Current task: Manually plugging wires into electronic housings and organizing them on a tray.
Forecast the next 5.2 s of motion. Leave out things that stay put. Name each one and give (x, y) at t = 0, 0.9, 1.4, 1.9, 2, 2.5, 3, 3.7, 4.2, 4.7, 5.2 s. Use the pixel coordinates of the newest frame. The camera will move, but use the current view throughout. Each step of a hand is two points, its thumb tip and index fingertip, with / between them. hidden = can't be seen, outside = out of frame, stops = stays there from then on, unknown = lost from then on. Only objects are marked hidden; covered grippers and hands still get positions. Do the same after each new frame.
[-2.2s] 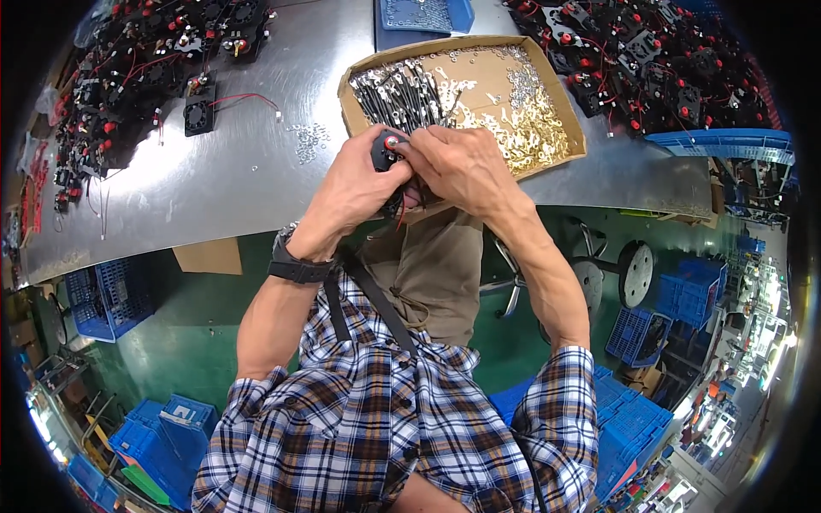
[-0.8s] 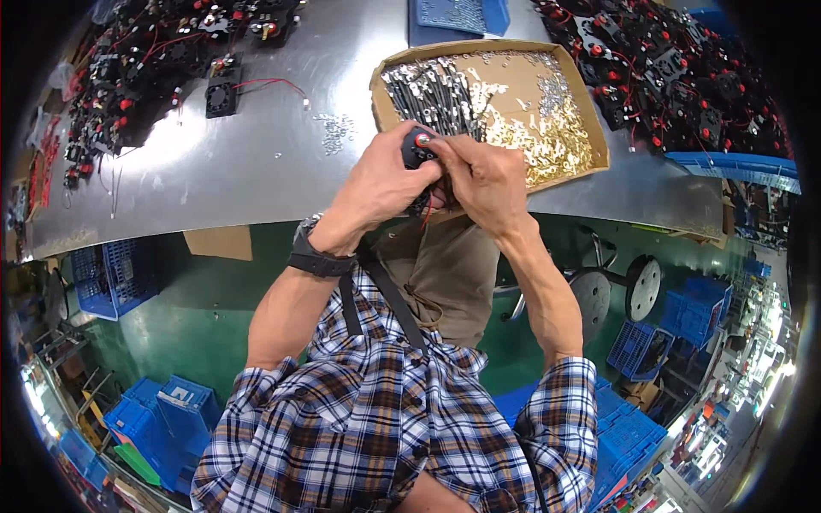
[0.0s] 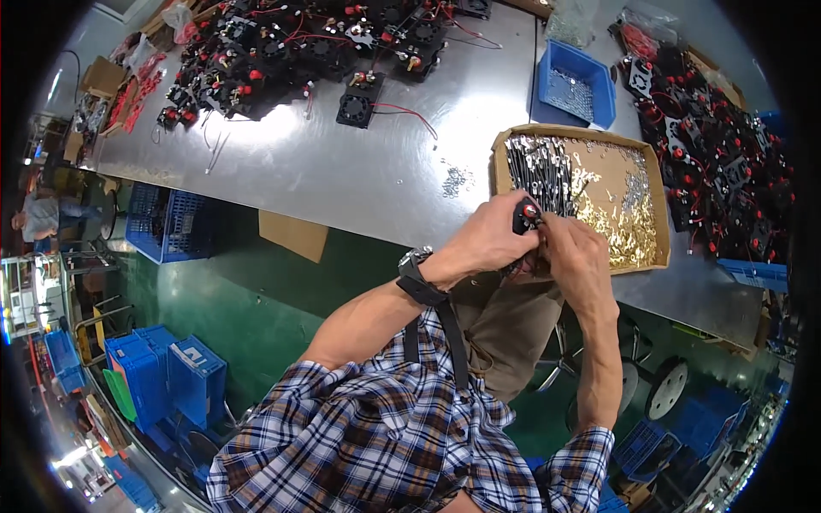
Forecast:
black fan housing with red terminal: (525, 219) (537, 219) (538, 214) (536, 217) (534, 216) (540, 220) (522, 216) (516, 217) (508, 218) (475, 184) (476, 174)
left hand: (533, 232)/(529, 218) (541, 235)/(534, 215) (542, 233)/(534, 214) (541, 234)/(534, 212) (540, 235)/(531, 214) (545, 238)/(538, 216) (531, 233)/(532, 213) (531, 234)/(527, 216) (525, 231)/(525, 211) (504, 193)/(496, 178) (500, 192)/(494, 173)
right hand: (547, 234)/(546, 218) (552, 235)/(551, 221) (560, 234)/(557, 214) (552, 234)/(549, 212) (553, 234)/(548, 213) (563, 233)/(556, 217) (541, 232)/(536, 213) (538, 229)/(538, 227) (531, 212)/(520, 217) (495, 209)/(503, 202) (498, 194)/(505, 192)

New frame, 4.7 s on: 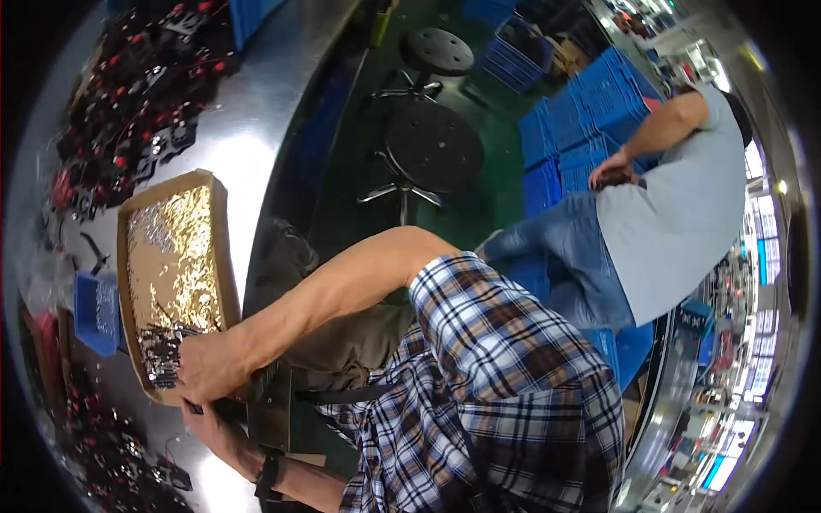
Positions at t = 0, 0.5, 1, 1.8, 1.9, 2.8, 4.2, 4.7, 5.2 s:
black fan housing with red terminal: (195, 407) (189, 402) (189, 401) (195, 400) (198, 393) (209, 376) stops
left hand: (192, 385)/(188, 378) (194, 384)/(187, 374) (193, 383)/(187, 376) (202, 390)/(192, 380) (206, 383)/(192, 374) (217, 363)/(194, 350) (214, 366)/(202, 344) (211, 363)/(208, 344) (202, 364)/(202, 340)
right hand: (208, 387)/(202, 377) (196, 387)/(194, 376) (198, 384)/(190, 369) (207, 391)/(203, 386) (209, 387)/(204, 382) (199, 220)/(204, 213) (206, 344)/(191, 360) (203, 348)/(190, 367) (146, 268)/(148, 263)

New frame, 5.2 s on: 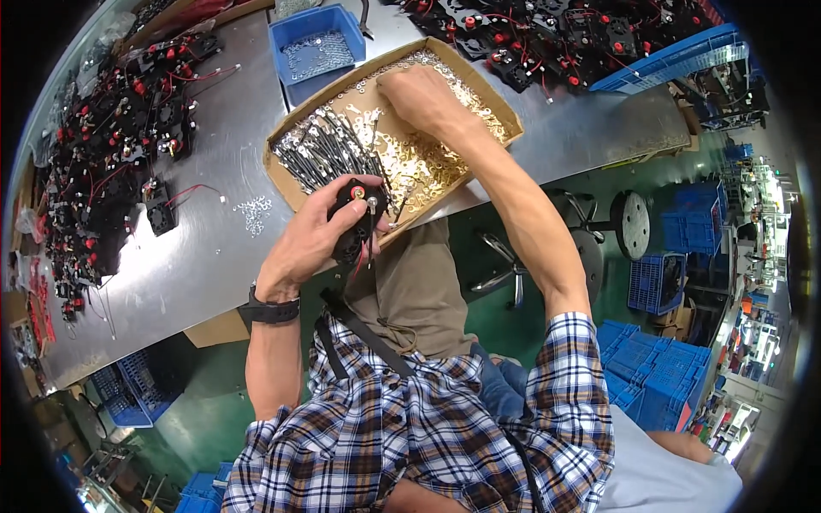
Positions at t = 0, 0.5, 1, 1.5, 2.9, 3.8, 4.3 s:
black fan housing with red terminal: (358, 213) (361, 213) (355, 212) (351, 214) hidden hidden (253, 253)
left hand: (366, 202)/(380, 188) (366, 199)/(378, 189) (363, 197)/(371, 186) (360, 198)/(365, 184) (380, 176)/(381, 145) (350, 207)/(350, 172) (259, 243)/(256, 214)
right hand: (392, 87)/(394, 87) (374, 120)/(379, 118) (367, 186)/(369, 186) (359, 195)/(363, 190) (361, 182)/(365, 173) (355, 259)/(361, 234) (462, 251)/(460, 233)

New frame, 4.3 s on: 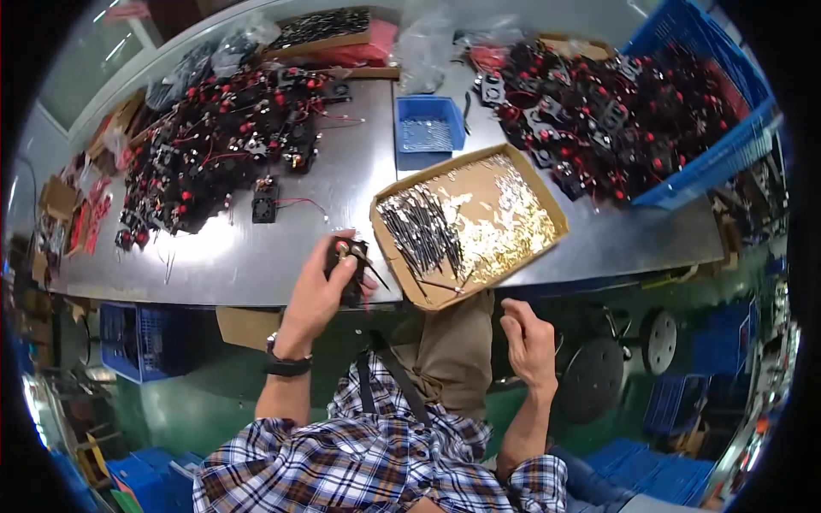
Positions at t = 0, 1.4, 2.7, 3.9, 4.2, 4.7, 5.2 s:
black fan housing with red wire: hidden hidden hidden (458, 334) (463, 351) (486, 350) (519, 346)
left hand: (356, 256)/(359, 235) (342, 230)/(346, 214) (432, 259)/(435, 235) (430, 235)/(433, 229) (429, 242)/(432, 236) (462, 251)/(460, 232) (484, 261)/(484, 241)
right hand: (508, 316)/(510, 302) (572, 203)/(584, 204) (565, 354)/(562, 352) (468, 347)/(465, 350) (470, 348)/(463, 353) (498, 342)/(490, 337) (474, 359)/(474, 360)

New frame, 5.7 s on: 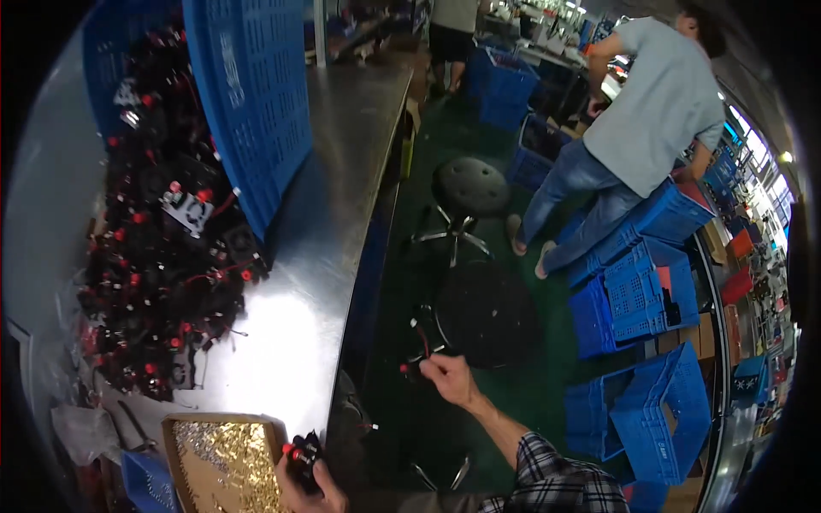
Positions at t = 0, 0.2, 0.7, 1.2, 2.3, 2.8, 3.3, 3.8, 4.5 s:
black fan housing with red terminal and red lead: (305, 462) (302, 452) (296, 452) (315, 435) (309, 434) (316, 432) (339, 450) outside outside
black fan housing with red wire: (414, 368) (362, 305) (214, 356) stops
left hand: (316, 465)/(289, 449) (315, 450)/(289, 436) (320, 439)/(299, 432) (321, 436)/(301, 428) (318, 434)/(298, 425) (326, 434)/(303, 424) (351, 449)/(326, 437) outside outside
right hand: (421, 364)/(429, 375) (390, 299)/(388, 319) (393, 309)/(389, 241) (746, 321)/(760, 293) (559, 435)/(570, 404) (398, 480)/(390, 456) outside/(260, 510) outside outside

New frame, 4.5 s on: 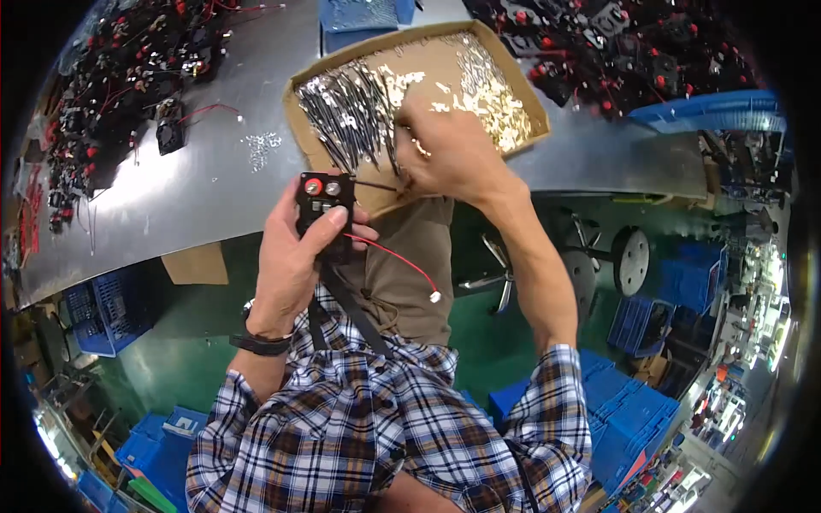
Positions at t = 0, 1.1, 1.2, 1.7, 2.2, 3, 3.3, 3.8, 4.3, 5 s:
black fan housing with red terminal and red lead: (326, 205) (263, 218) (240, 232) (240, 234) (246, 227) (285, 202) (322, 190) (376, 171) (365, 168) (367, 167)
short black wire with ring terminal: (376, 185) hidden hidden hidden hidden hidden hidden (407, 203) (396, 200) (402, 205)
left hand: (347, 209)/(343, 177) (282, 210)/(277, 191) (256, 219)/(253, 204) (250, 224)/(250, 212) (253, 219)/(255, 205) (308, 204)/(306, 183) (347, 193)/(344, 171) (397, 179)/(394, 162) (383, 169)/(385, 157) (388, 170)/(384, 154)
right hand: (408, 139)/(415, 127) (339, 211)/(322, 191) (285, 182)/(276, 170) (244, 177)/(244, 171) (258, 170)/(259, 169) (307, 194)/(303, 186) (349, 186)/(344, 175) (397, 168)/(391, 163) (418, 57)/(429, 58) (394, 153)/(401, 162)

